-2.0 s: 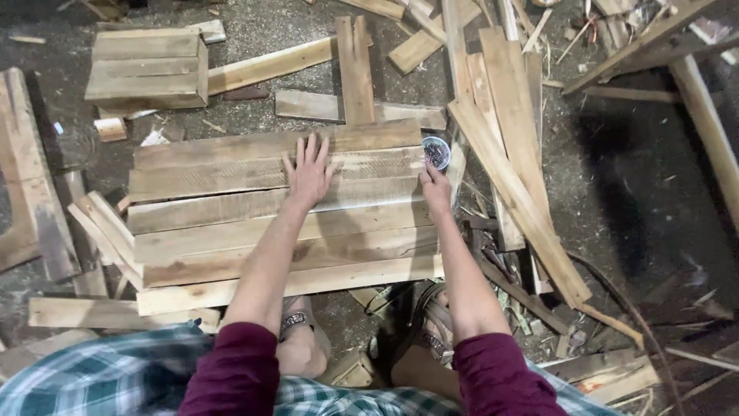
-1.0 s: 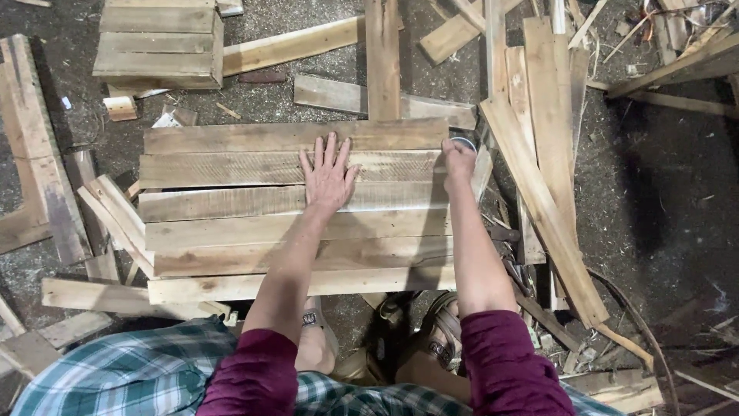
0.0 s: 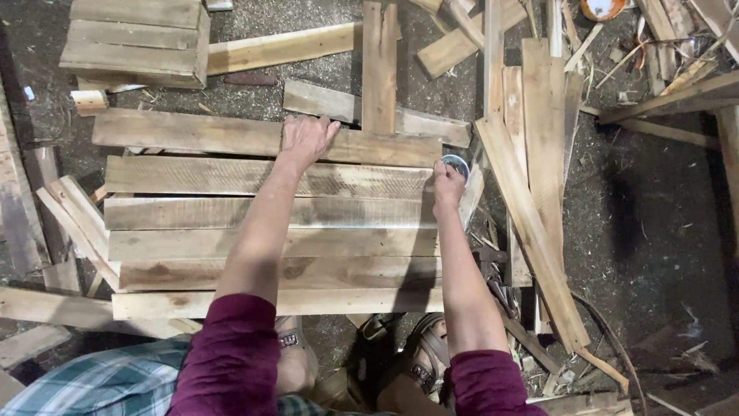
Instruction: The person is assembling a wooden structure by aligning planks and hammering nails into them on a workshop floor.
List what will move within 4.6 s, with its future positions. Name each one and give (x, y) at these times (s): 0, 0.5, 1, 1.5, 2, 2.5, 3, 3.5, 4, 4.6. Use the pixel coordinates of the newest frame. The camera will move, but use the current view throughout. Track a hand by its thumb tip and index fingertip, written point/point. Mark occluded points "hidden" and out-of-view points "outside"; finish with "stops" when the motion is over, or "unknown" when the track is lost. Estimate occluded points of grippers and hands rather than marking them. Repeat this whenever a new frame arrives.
left hand: (337, 126)/(322, 135) (335, 126)/(322, 136) (336, 126)/(323, 138) (333, 125)/(320, 136) (334, 126)/(320, 138) (335, 129)/(321, 140) (340, 134)/(332, 124) (355, 173)/(352, 146) (355, 175)/(355, 151) (351, 181)/(348, 154)
right hand: (439, 163)/(437, 164) (436, 163)/(432, 165) (441, 170)/(438, 167) (433, 174)/(436, 165) (431, 173)/(434, 165) (435, 169)/(434, 164) (433, 165)/(438, 169) (440, 183)/(435, 183) (444, 186)/(437, 190) (438, 189)/(434, 190)

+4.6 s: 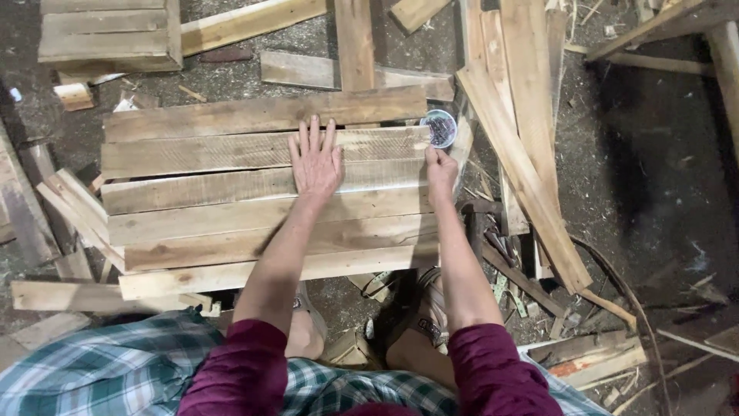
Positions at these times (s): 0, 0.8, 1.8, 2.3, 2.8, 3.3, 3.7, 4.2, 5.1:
left hand: (340, 149)/(334, 123) (342, 152)/(334, 127) (341, 153)/(335, 127) (340, 152)/(335, 125) (346, 155)/(341, 126) (357, 148)/(359, 124) (359, 146)/(358, 120) (358, 146)/(355, 119) (363, 185)/(354, 158)
right hand: (430, 150)/(427, 153) (427, 120)/(429, 108) (427, 122)/(428, 120) (430, 124)/(428, 126) (430, 120)/(427, 128) (430, 123)/(426, 131) (486, 97)/(485, 99) (494, 185)/(487, 179) (410, 230)/(438, 203)

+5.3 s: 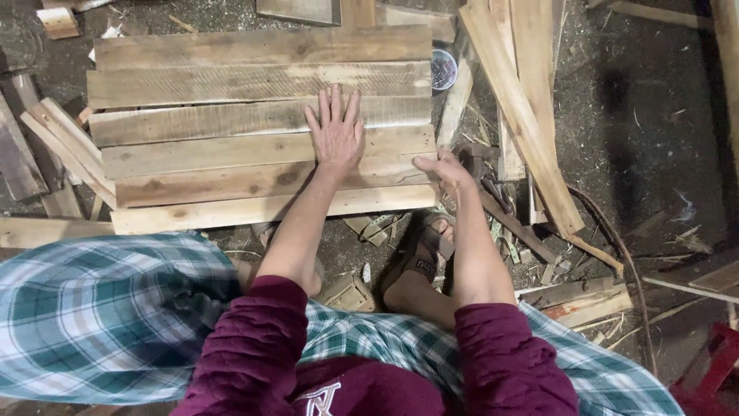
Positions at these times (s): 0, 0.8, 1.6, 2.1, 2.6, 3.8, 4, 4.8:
smooth brown wooden plank: (263, 47) (263, 47) (263, 47) (255, 59) stops
dark claw hammer: (476, 196) (476, 196) (476, 196) (476, 196) (476, 196) (476, 196) (476, 196) (496, 195)
left hand: (362, 121)/(357, 92) (363, 83)/(357, 52) (333, 54)/(326, 36) (312, 42)/(301, 46) (316, 43)/(305, 48) (351, 54)/(337, 37) (357, 47)/(338, 41) (357, 45)/(335, 42)
right hand: (423, 160)/(429, 150) (430, 67)/(441, 39) (421, 68)/(426, 55) (423, 71)/(428, 65) (424, 70)/(425, 66) (497, 86)/(500, 83) (517, 112)/(515, 106) (472, 176)/(476, 175)

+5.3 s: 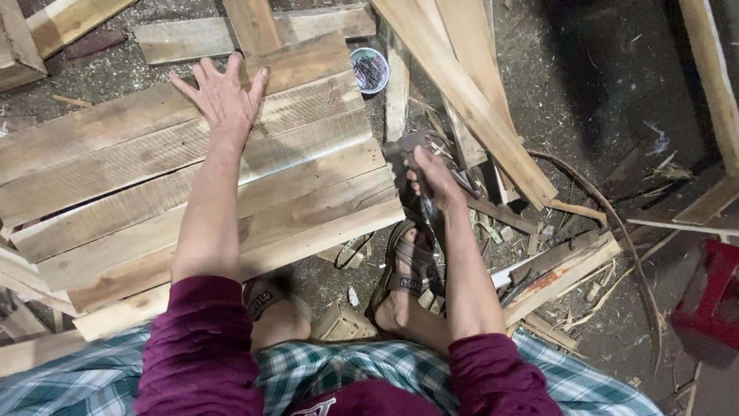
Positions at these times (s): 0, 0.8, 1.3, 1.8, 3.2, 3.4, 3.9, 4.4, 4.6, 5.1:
small round tub of nails: (368, 70) (368, 70) (368, 70) (368, 70) (368, 70) (368, 70) (368, 72) (371, 75) (370, 75) (384, 70)
dark claw hammer: (432, 214) (394, 136) (393, 133) (439, 162) (440, 179) stops
left hand: (265, 66)/(242, 66) (265, 73)/(242, 68) (267, 76)/(243, 69) (266, 72)/(242, 76) (264, 75)/(241, 66) stops
right hand: (414, 149)/(410, 168) (394, 59)/(380, 83) (390, 59)/(375, 84) (430, 92)/(424, 114) (333, 155)/(355, 125) (339, 148)/(367, 135) (371, 80)/(367, 77) (386, 82)/(395, 77) (386, 77)/(395, 72) (406, 84)/(404, 82)

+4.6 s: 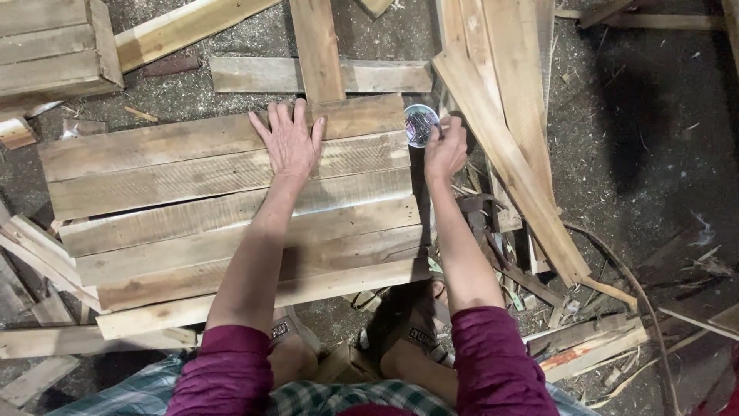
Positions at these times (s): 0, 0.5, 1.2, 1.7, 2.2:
small round tub of nails: (420, 126) (435, 123) (527, 144) stops
right hand: (435, 129)/(445, 127) (453, 139)/(452, 136) (529, 150)/(534, 148) (517, 152)/(515, 152) (522, 145)/(521, 141)

